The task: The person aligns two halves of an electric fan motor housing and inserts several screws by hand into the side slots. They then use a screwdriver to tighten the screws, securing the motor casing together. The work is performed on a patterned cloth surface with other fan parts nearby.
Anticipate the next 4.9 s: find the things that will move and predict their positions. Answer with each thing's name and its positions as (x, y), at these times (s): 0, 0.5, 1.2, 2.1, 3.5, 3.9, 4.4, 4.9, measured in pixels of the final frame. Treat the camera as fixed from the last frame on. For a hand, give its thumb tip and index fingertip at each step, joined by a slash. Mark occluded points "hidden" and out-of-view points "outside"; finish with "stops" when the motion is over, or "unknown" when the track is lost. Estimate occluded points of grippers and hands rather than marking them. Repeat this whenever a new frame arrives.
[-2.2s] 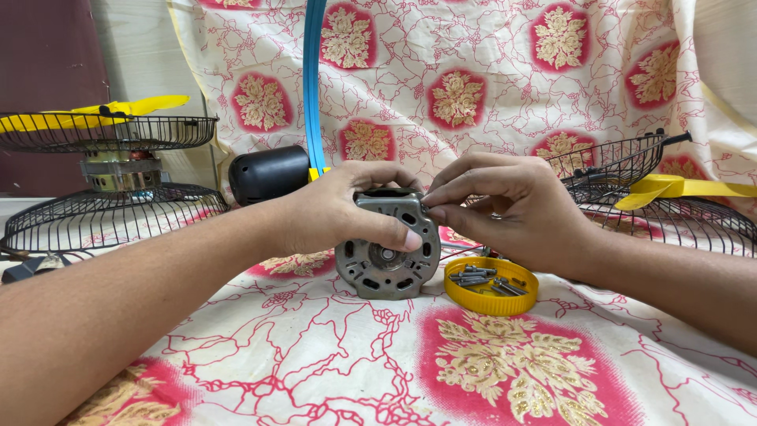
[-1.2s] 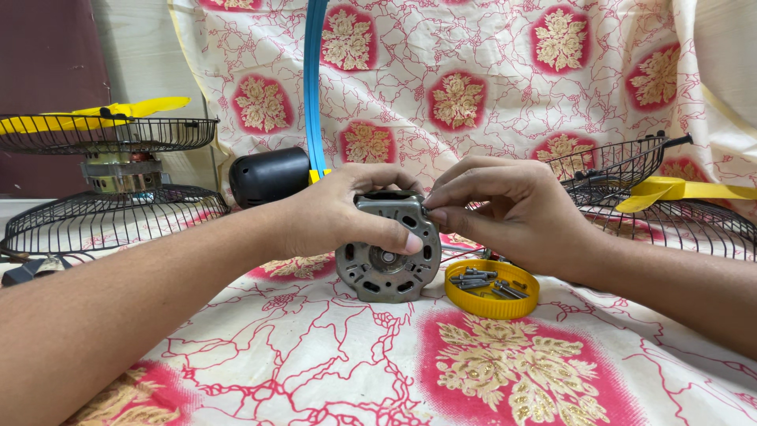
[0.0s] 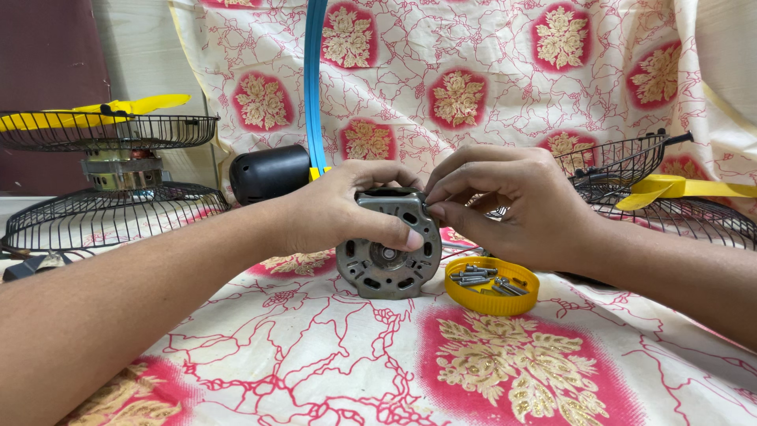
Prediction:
metal fan motor: (388, 246) (387, 246) (387, 246) (388, 245) (387, 247) (388, 246) (385, 239) (401, 223)
left hand: (412, 246)/(422, 205) (412, 244)/(422, 206) (408, 244)/(421, 203) (411, 245)/(422, 205) (409, 246)/(421, 200) (411, 246)/(420, 201) (400, 232)/(404, 170) (403, 210)/(379, 154)
right hand: (442, 213)/(432, 203) (440, 215)/(429, 203) (474, 227)/(440, 227) (446, 220)/(428, 207) (485, 225)/(437, 202) (484, 222)/(471, 244) (481, 195)/(463, 189) (440, 271)/(419, 187)

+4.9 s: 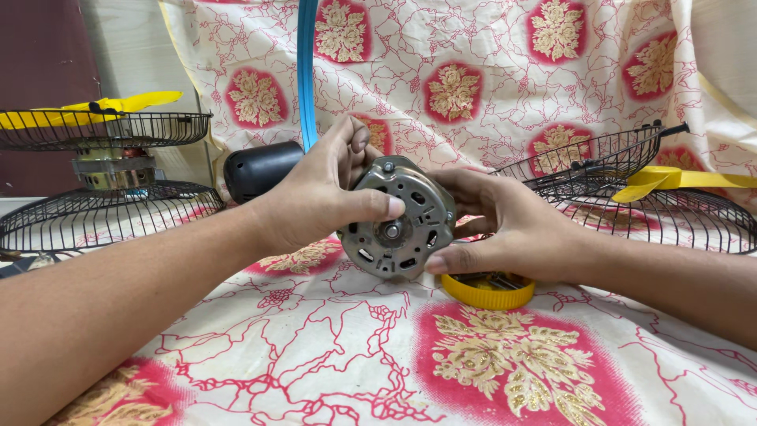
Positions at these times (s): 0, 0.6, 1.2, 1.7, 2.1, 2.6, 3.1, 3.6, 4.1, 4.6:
metal fan motor: (396, 220) (381, 232) (372, 231) stops
black-handled screwdriver: hidden hidden (543, 252) (556, 172) (525, 205) (513, 196) (513, 200) (501, 184) stops
left hand: (397, 208)/(373, 152) (360, 185)/(394, 184) (342, 191)/(389, 170) (349, 205)/(387, 183) (354, 207)/(384, 183) (359, 206)/(380, 183) (364, 205)/(376, 182) stops
right hand: (435, 268)/(413, 184) (428, 237)/(414, 194) (563, 280)/(548, 249) (594, 190)/(575, 191) (573, 223)/(561, 218) (557, 216)/(547, 185) (566, 214)/(551, 189) (574, 157)/(567, 158) (587, 180)/(563, 173) (582, 174)/(569, 172)

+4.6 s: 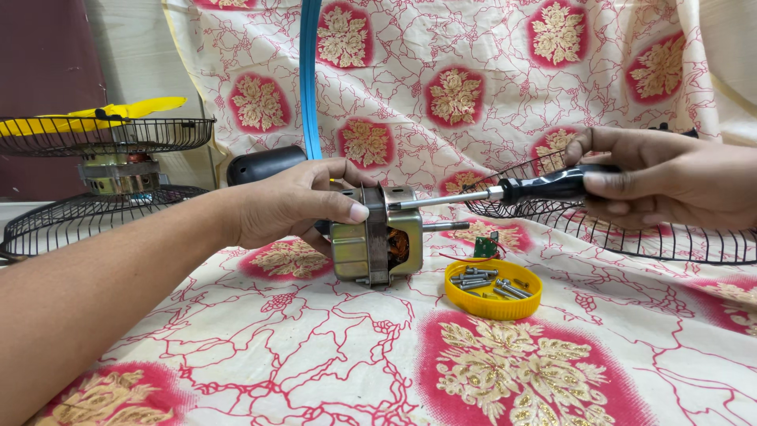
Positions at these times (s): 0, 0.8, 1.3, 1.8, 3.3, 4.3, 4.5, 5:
right hand: (587, 177)/(573, 175) (586, 181)/(550, 183) (601, 214)/(576, 181) (614, 179)/(582, 169) (609, 176)/(582, 180) (607, 167)/(592, 179) (603, 185)/(583, 184) (611, 200)/(585, 177)

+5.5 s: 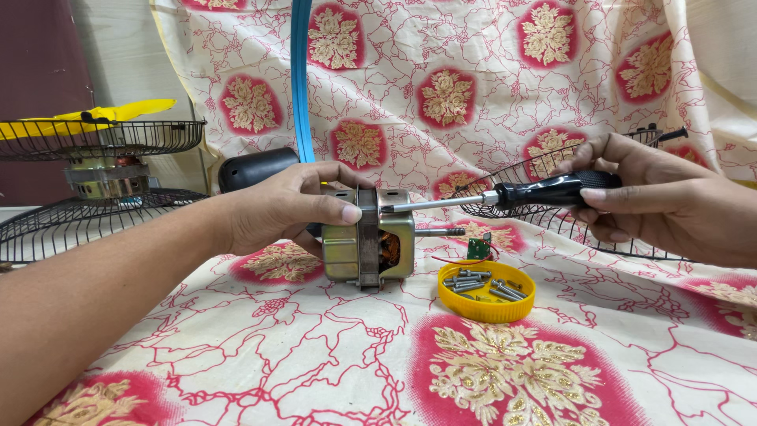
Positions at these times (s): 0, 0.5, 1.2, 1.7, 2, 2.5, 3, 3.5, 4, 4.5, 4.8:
right hand: (609, 189)/(591, 177) (583, 195)/(575, 178) (605, 198)/(597, 175) (600, 167)/(581, 172) (591, 189)/(584, 180) (600, 171)/(584, 182) (601, 194)/(576, 178) (607, 197)/(586, 167) (603, 206)/(587, 173) (602, 183)/(586, 165) (606, 172)/(576, 175)

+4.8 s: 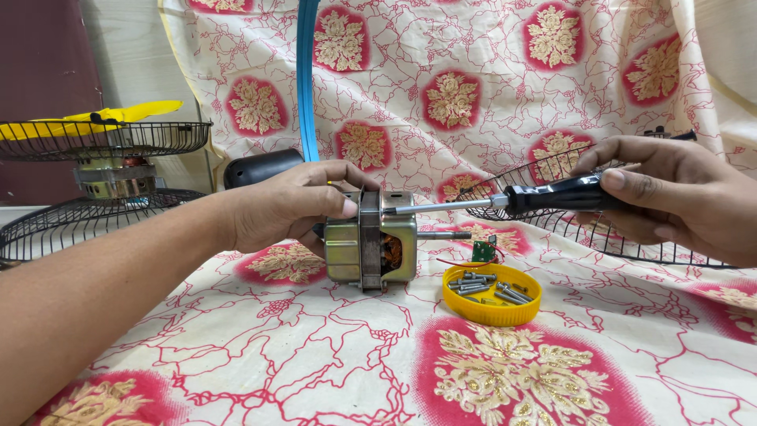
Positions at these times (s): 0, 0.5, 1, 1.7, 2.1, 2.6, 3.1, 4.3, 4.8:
black-handled screwdriver: (513, 200) (515, 208) (520, 207) (520, 213) (534, 201) (525, 201) (524, 202) (528, 217) (536, 213)
left hand: (354, 206)/(377, 192) (352, 205)/(377, 190) (353, 209)/(388, 201) (352, 213)/(387, 195) (350, 179)/(375, 214) (358, 218)/(378, 220) (364, 234)/(358, 198) (363, 220)/(354, 204) (368, 218)/(365, 200)
right hand: (613, 174)/(583, 178) (594, 187)/(560, 184) (596, 204)/(568, 190) (600, 191)/(557, 213) (606, 190)/(571, 204) (588, 194)/(559, 212) (588, 202)/(560, 196) (586, 236)/(569, 210) (608, 191)/(571, 202)

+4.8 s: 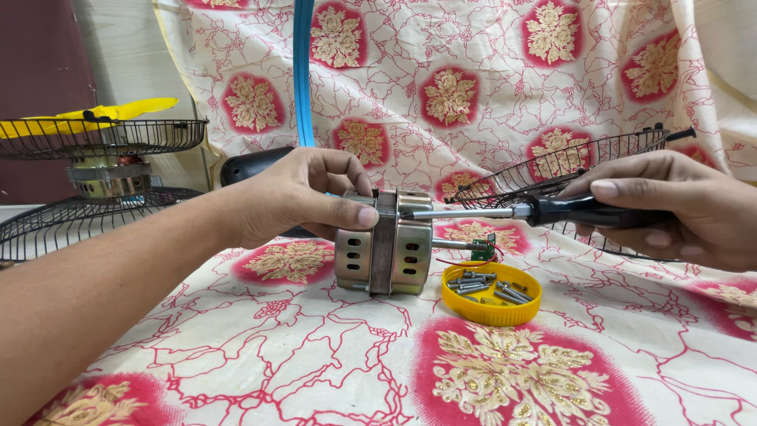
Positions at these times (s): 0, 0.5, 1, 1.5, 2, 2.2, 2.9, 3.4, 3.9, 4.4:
black-handled screwdriver: (533, 212) (533, 211) (523, 215) (525, 217) (527, 217) (525, 217) (531, 211) (540, 226) (543, 215) (537, 223)
left hand: (366, 217)/(363, 199) (363, 208)/(366, 197) (359, 214)/(357, 203) (363, 214)/(360, 207) (361, 213)/(360, 203) (362, 213)/(359, 203) (354, 210)/(348, 200) (357, 207)/(366, 193) (372, 179)/(387, 218) (371, 189)/(397, 222)
right hand: (606, 190)/(569, 201) (644, 222)/(607, 201) (600, 201)/(563, 201) (605, 201)/(578, 203) (623, 198)/(592, 211) (605, 212)/(577, 206) (599, 188)/(570, 200) (595, 252)/(581, 247) (589, 249)/(585, 233) (571, 261)/(557, 233)

